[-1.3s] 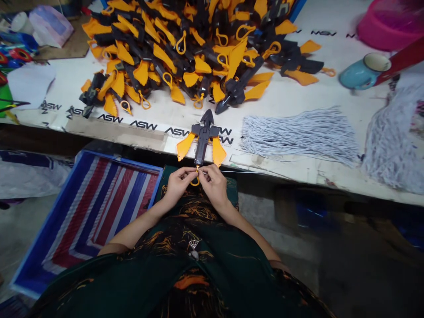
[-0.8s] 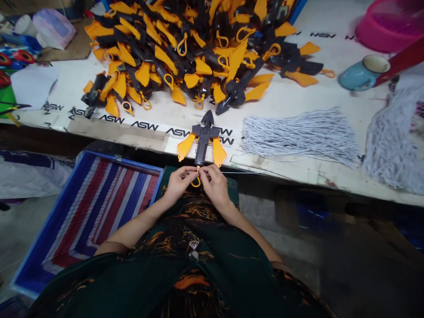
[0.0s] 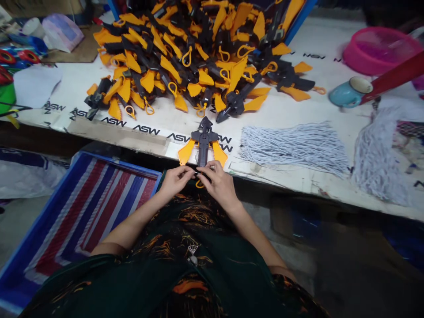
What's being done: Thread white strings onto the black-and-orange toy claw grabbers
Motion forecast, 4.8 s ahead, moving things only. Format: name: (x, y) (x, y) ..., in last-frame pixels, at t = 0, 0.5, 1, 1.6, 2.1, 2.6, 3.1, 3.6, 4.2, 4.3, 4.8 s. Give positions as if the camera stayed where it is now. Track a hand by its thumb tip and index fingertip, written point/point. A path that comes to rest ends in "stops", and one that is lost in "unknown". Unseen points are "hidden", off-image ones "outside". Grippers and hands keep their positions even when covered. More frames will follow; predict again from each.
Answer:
white string: (197, 171) (174, 172) (186, 164) (186, 163) (185, 164) (185, 164) (188, 164) (186, 166) (170, 163) (173, 165) (188, 167)
left hand: (192, 170)/(191, 174) (173, 170)/(173, 176) (183, 163)/(185, 163) (183, 164)/(184, 163) (184, 165)/(185, 164) (185, 165)/(185, 165) (187, 167)/(186, 164) (187, 167)/(187, 165) (152, 165)/(155, 169) (157, 170)/(161, 173) (185, 169)/(187, 168)
right hand: (199, 174)/(197, 168) (179, 173)/(173, 172) (189, 162)/(189, 165) (190, 162)/(191, 166) (187, 163)/(189, 166) (186, 162)/(187, 165) (190, 163)/(189, 167) (187, 165)/(186, 167) (186, 168)/(186, 157) (180, 171)/(177, 162) (187, 170)/(186, 169)

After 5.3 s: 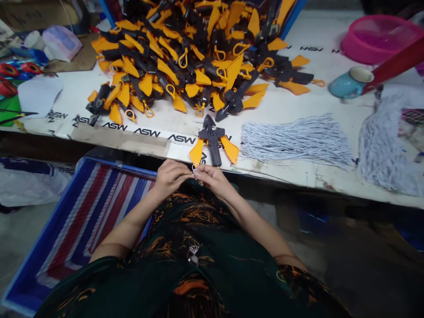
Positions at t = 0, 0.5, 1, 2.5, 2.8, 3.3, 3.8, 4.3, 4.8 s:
black-and-orange toy claw grabber: (212, 140) (211, 140) (212, 139) (211, 140) (211, 139) (213, 141) (197, 142) (201, 142) (201, 141)
white string: (193, 170) (194, 171) (196, 169) (194, 170) (195, 171) (195, 169) (227, 171) (214, 182) (215, 171)
left hand: (194, 174)/(191, 176) (193, 171)/(193, 174) (193, 170)/(195, 169) (189, 171)/(190, 174) (191, 176)/(193, 177) (193, 175)/(194, 168) (208, 173)/(211, 163) (209, 161)/(211, 158) (215, 169)/(217, 167)
right hand: (194, 172)/(195, 174) (192, 174)/(194, 176) (198, 171)/(198, 174) (195, 172)/(196, 175) (196, 175)/(198, 178) (220, 176)/(214, 171) (243, 175)/(237, 173) (228, 180)/(224, 178) (199, 185)/(195, 184)

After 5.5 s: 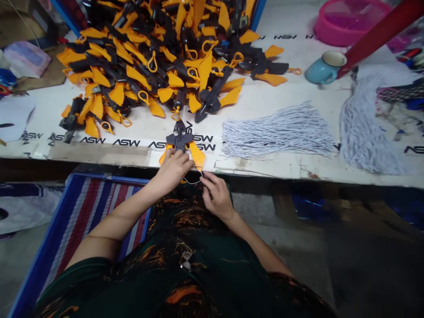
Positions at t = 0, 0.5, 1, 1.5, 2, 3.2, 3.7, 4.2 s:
white string: (194, 182) (198, 185) (227, 167) (199, 176) (195, 175) (191, 174) (189, 176) (188, 175)
left hand: (193, 165)/(191, 167) (200, 167)/(199, 168) (199, 166)/(202, 162) (195, 173)/(198, 180) (190, 178)/(194, 177) (189, 178)/(190, 179) (185, 178)/(188, 179) (183, 178)/(184, 180)
right hand: (206, 188)/(198, 177) (206, 170)/(202, 165) (257, 157)/(253, 158) (201, 176)/(200, 177) (194, 178)/(195, 180) (192, 178)/(193, 181) (188, 178)/(192, 182) (188, 178)/(192, 181)

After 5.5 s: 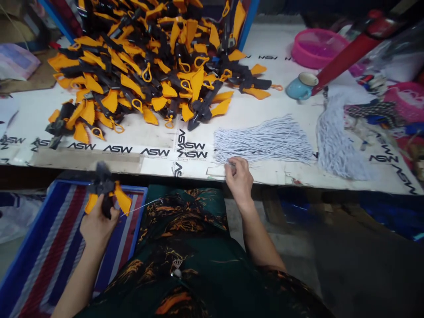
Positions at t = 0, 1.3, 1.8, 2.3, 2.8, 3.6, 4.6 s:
black-and-orange toy claw grabber: (105, 189) (111, 203) stops
black-and-orange toy claw grabber: hidden (180, 146) (173, 139) (183, 146) stops
white string: (222, 164) (192, 176) (200, 176) (195, 177) (189, 177) (188, 177) (202, 181)
left hand: (115, 206)/(105, 193) (178, 180)/(174, 171) (171, 158)/(166, 155) (181, 169)/(182, 175) (189, 184)/(186, 184) (185, 182)/(185, 179) (186, 182)/(185, 179)
right hand: (227, 165)/(227, 160) (194, 177)/(191, 177) (201, 178)/(200, 176) (194, 178)/(194, 178) (191, 179)/(188, 180) (190, 179)/(186, 179) (187, 178)/(185, 178)

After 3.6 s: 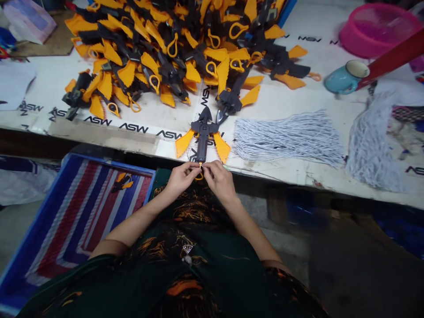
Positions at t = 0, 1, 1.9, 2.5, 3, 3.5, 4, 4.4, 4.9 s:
white string: (203, 165) (217, 171) (198, 163) (178, 164) (187, 156) (186, 156) (185, 157) (164, 158) (172, 161)
left hand: (200, 170)/(199, 167) (201, 170)/(199, 167) (196, 165)/(196, 169) (175, 163)/(177, 169) (182, 158)/(183, 155) (183, 158)/(184, 154) (185, 157)/(186, 157) (151, 156)/(149, 165) (166, 162)/(172, 164)
right hand: (205, 168)/(201, 168) (202, 166)/(200, 167) (201, 167)/(197, 159) (182, 163)/(177, 163) (191, 155)/(191, 157) (186, 155)/(185, 157) (185, 161)/(181, 148) (184, 159)/(179, 150) (173, 163)/(171, 161)

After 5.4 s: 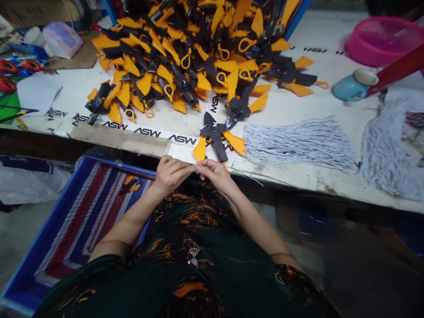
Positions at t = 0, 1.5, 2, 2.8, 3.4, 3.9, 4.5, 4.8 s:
left hand: (193, 168)/(194, 168) (198, 164)/(195, 168) (199, 171)/(198, 170) (192, 172)/(192, 173) (194, 169)/(195, 172) (195, 169)/(196, 170) (194, 171)/(196, 173) (189, 172)/(187, 174)
right hand: (194, 166)/(195, 167) (200, 164)/(199, 169) (196, 172)/(197, 172) (198, 172)/(198, 174) (198, 170)/(199, 172) (199, 170)/(200, 173) (200, 171)/(201, 175) (210, 174)/(207, 174)

